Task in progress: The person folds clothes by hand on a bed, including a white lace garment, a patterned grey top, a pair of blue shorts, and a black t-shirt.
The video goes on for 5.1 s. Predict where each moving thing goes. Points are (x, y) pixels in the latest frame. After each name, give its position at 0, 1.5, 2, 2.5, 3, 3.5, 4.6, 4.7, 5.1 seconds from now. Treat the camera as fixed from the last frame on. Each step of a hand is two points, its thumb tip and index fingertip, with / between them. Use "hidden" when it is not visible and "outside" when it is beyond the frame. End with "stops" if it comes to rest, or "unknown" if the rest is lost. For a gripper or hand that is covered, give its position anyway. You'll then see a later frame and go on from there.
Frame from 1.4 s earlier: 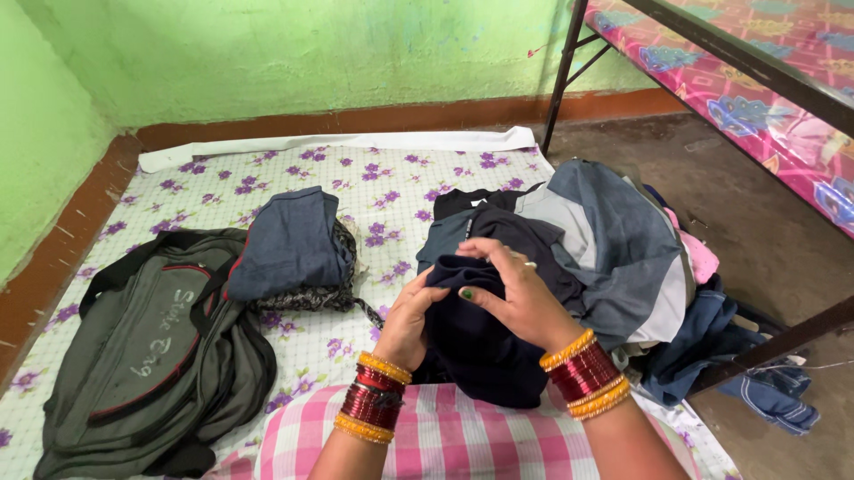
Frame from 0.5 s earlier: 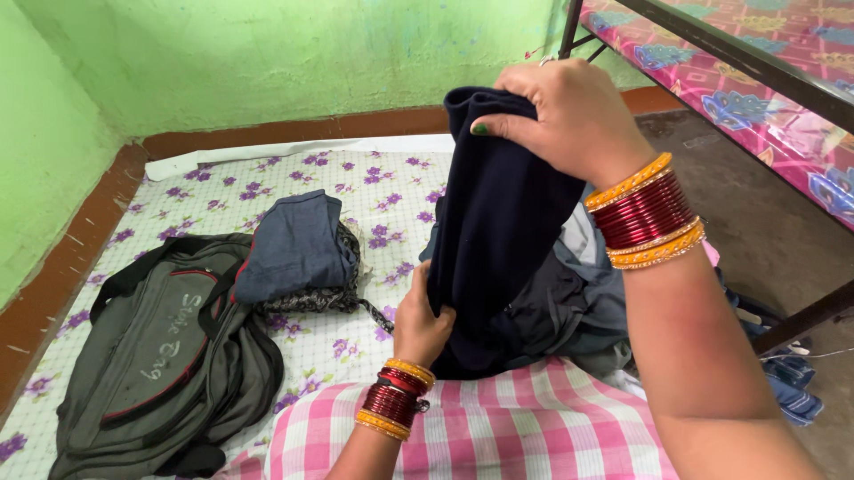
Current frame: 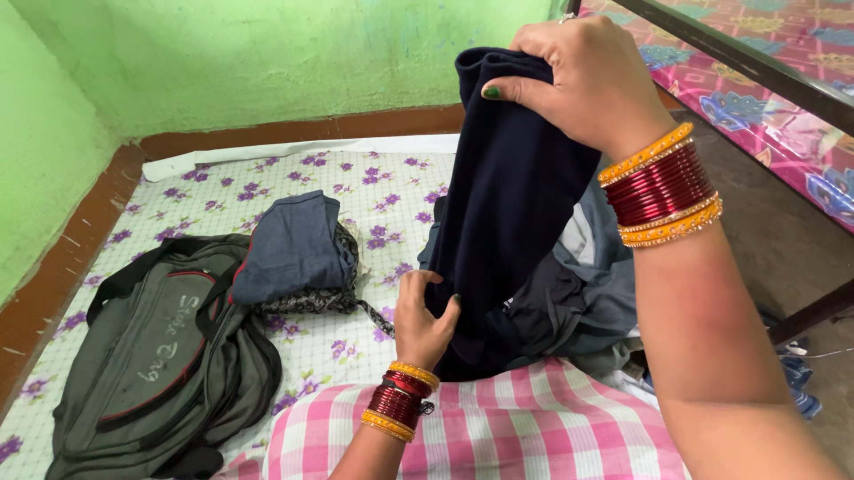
navy blue trousers: (507, 213) (550, 188) (552, 201) (545, 218) (517, 268) (485, 292) (475, 236) (473, 231) (464, 219)
left hand: (451, 298)/(434, 280) (373, 285)/(364, 279) (418, 313)/(404, 276) (483, 311)/(480, 285) (477, 313)/(479, 320) (429, 258)/(457, 263) (369, 202)/(453, 191) (357, 188)/(457, 181) (348, 180)/(446, 149)

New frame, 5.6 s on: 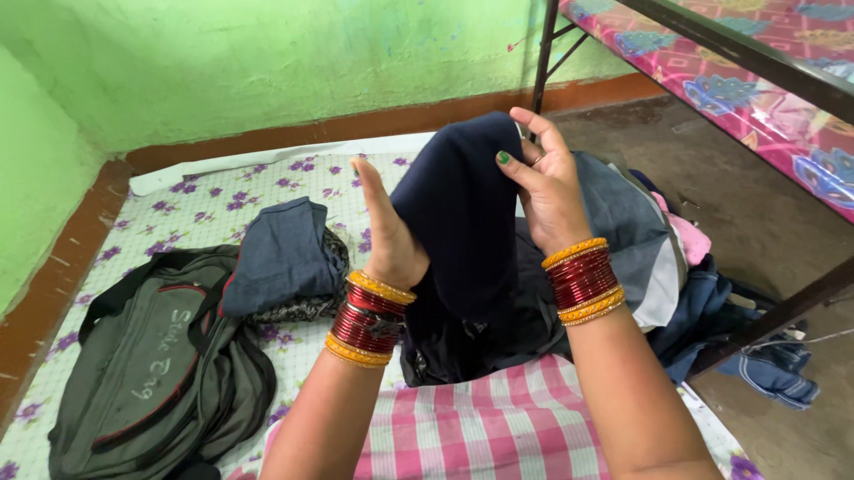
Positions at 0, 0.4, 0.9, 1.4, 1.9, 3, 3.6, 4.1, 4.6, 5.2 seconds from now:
navy blue trousers: (463, 213) (456, 225) (451, 180) (409, 218) (419, 277) (464, 304) (440, 310) (445, 317) (451, 330) (422, 334)
left hand: (356, 165)/(441, 148) (348, 139)/(460, 128) (363, 132)/(364, 96) (251, 172)/(354, 112) (209, 282)/(283, 207) (498, 349)/(476, 311) (480, 349)/(466, 311) (490, 399)/(472, 403) (415, 334)/(369, 257) (377, 305)/(385, 298)
right hand: (498, 160)/(513, 109) (494, 206)/(497, 169) (445, 341)/(436, 354) (454, 307)/(433, 295) (542, 293)/(513, 271) (550, 291)/(503, 270) (472, 283)/(456, 285) (482, 296)/(478, 298) (460, 309)/(447, 291) (499, 295)/(470, 285)

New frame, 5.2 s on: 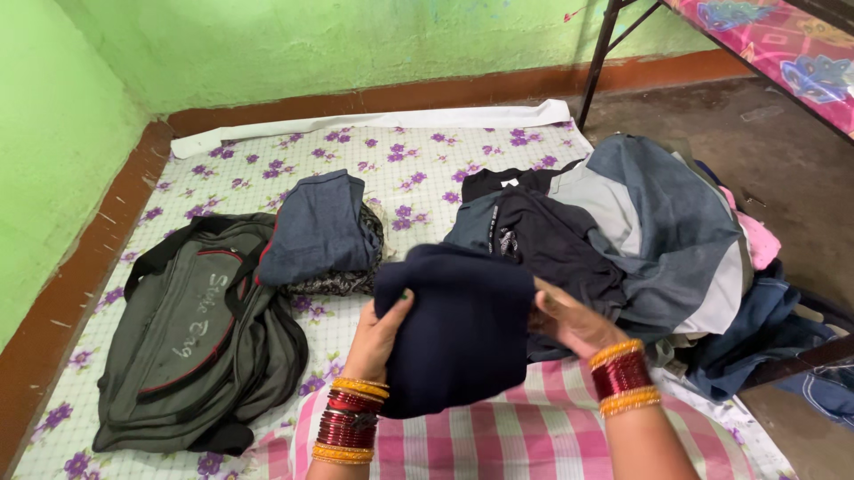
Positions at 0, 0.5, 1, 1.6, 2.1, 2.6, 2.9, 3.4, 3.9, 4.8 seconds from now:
navy blue trousers: (456, 329) (442, 328) (467, 293) (480, 286) (439, 283) (345, 242) (310, 206) (318, 219) stops
left hand: (412, 296)/(419, 289) (387, 284)/(397, 300) (389, 321)/(394, 330) (370, 317)/(383, 322) (360, 320)/(392, 313) (302, 277)/(289, 243) (275, 238)/(254, 212) (269, 242)/(251, 236) (339, 213)/(328, 189) (348, 225)/(334, 193)
right hand: (541, 295)/(507, 279) (490, 296)/(483, 309) (521, 256)/(502, 264) (541, 255)/(519, 265) (476, 241)/(460, 253) (381, 214)/(376, 212) (344, 189)/(349, 169) (352, 228)/(362, 201) (355, 228)/(364, 193) (441, 265)/(443, 254)

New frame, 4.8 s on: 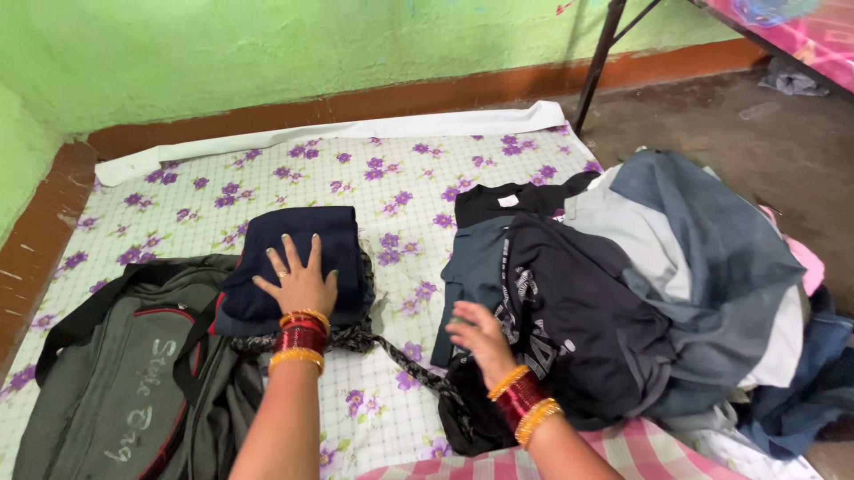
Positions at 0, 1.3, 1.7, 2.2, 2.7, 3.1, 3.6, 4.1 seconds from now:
black t-shirt with white lettering: (576, 320) (539, 342) (541, 356) (562, 400) (603, 409) (584, 421) (574, 420) (577, 386)
left hand: (334, 275)/(315, 237) (474, 402)/(456, 384) outside/(560, 429) outside (480, 446)/(497, 449) (487, 436)/(515, 415) (410, 367)/(407, 344) (463, 359)/(464, 344)
right hand: (455, 325)/(454, 307) (625, 381)/(661, 363) (556, 452)/(551, 417) (593, 447)/(565, 430) (670, 416)/(630, 404) (666, 406)/(624, 399) (791, 373)/(753, 366) (811, 364)/(815, 324)

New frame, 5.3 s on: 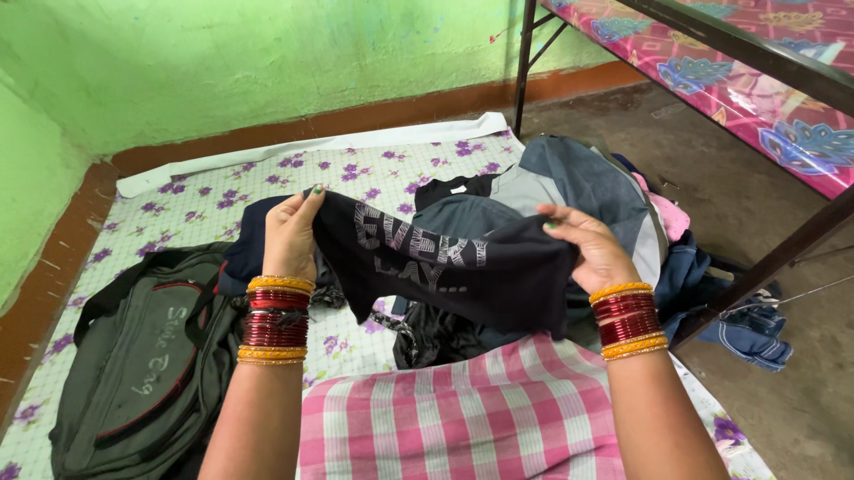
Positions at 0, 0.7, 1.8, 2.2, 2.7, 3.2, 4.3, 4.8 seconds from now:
black t-shirt with white lettering: (447, 264) (451, 269) (448, 322) (449, 327) (455, 296) (459, 296) (446, 270) (432, 201)
left hand: (318, 191)/(324, 200) (339, 229)/(338, 193) (417, 272)/(397, 207) (433, 283)/(441, 263) (374, 246)/(387, 220) (345, 236)/(342, 225) (344, 216)/(346, 194) (282, 75)/(290, 76)
right hand: (549, 232)/(538, 216) (577, 219)/(568, 191) (460, 246)/(451, 247) (485, 320)/(472, 302) (526, 261)/(515, 243) (571, 259)/(552, 238) (553, 180)/(535, 173) (557, 34)/(548, 34)

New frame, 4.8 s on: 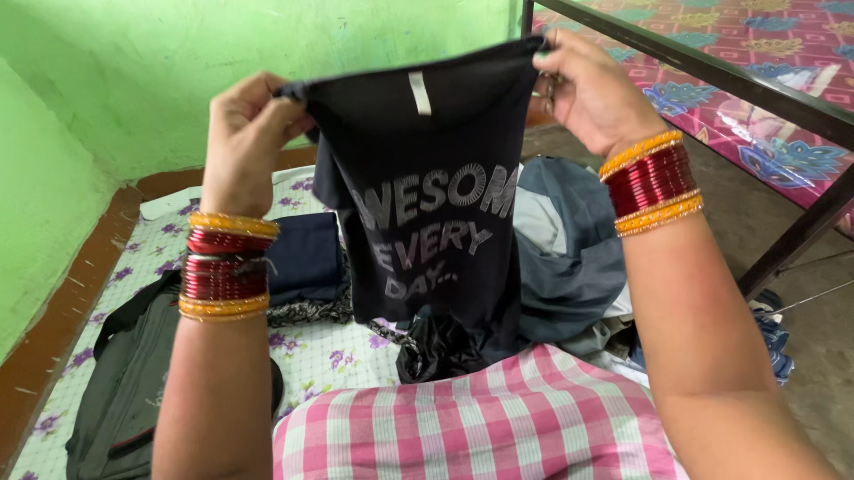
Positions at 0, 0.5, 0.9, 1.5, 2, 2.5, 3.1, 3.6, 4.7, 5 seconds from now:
black t-shirt with white lettering: (430, 213) (413, 206) (425, 244) (416, 245) (403, 188) (516, 309) (517, 339) (472, 285) (455, 325) (469, 315)
left hand: (297, 102)/(304, 103) (285, 62)/(293, 76) (362, 104)/(369, 95) (359, 122)/(353, 91) (439, 324)/(484, 346) (374, 299)/(416, 284) (388, 281)/(409, 268) (442, 316)/(462, 291) (443, 322)/(456, 308) (408, 304)/(434, 296)
right hand: (541, 65)/(533, 65) (507, 31)/(496, 29) (425, 94)/(397, 94) (372, 137)/(380, 136) (348, 58)/(357, 53) (629, 277)/(596, 262) (662, 337)/(617, 328) (453, 179)/(458, 165) (497, 271)/(490, 277) (511, 262)/(503, 262)

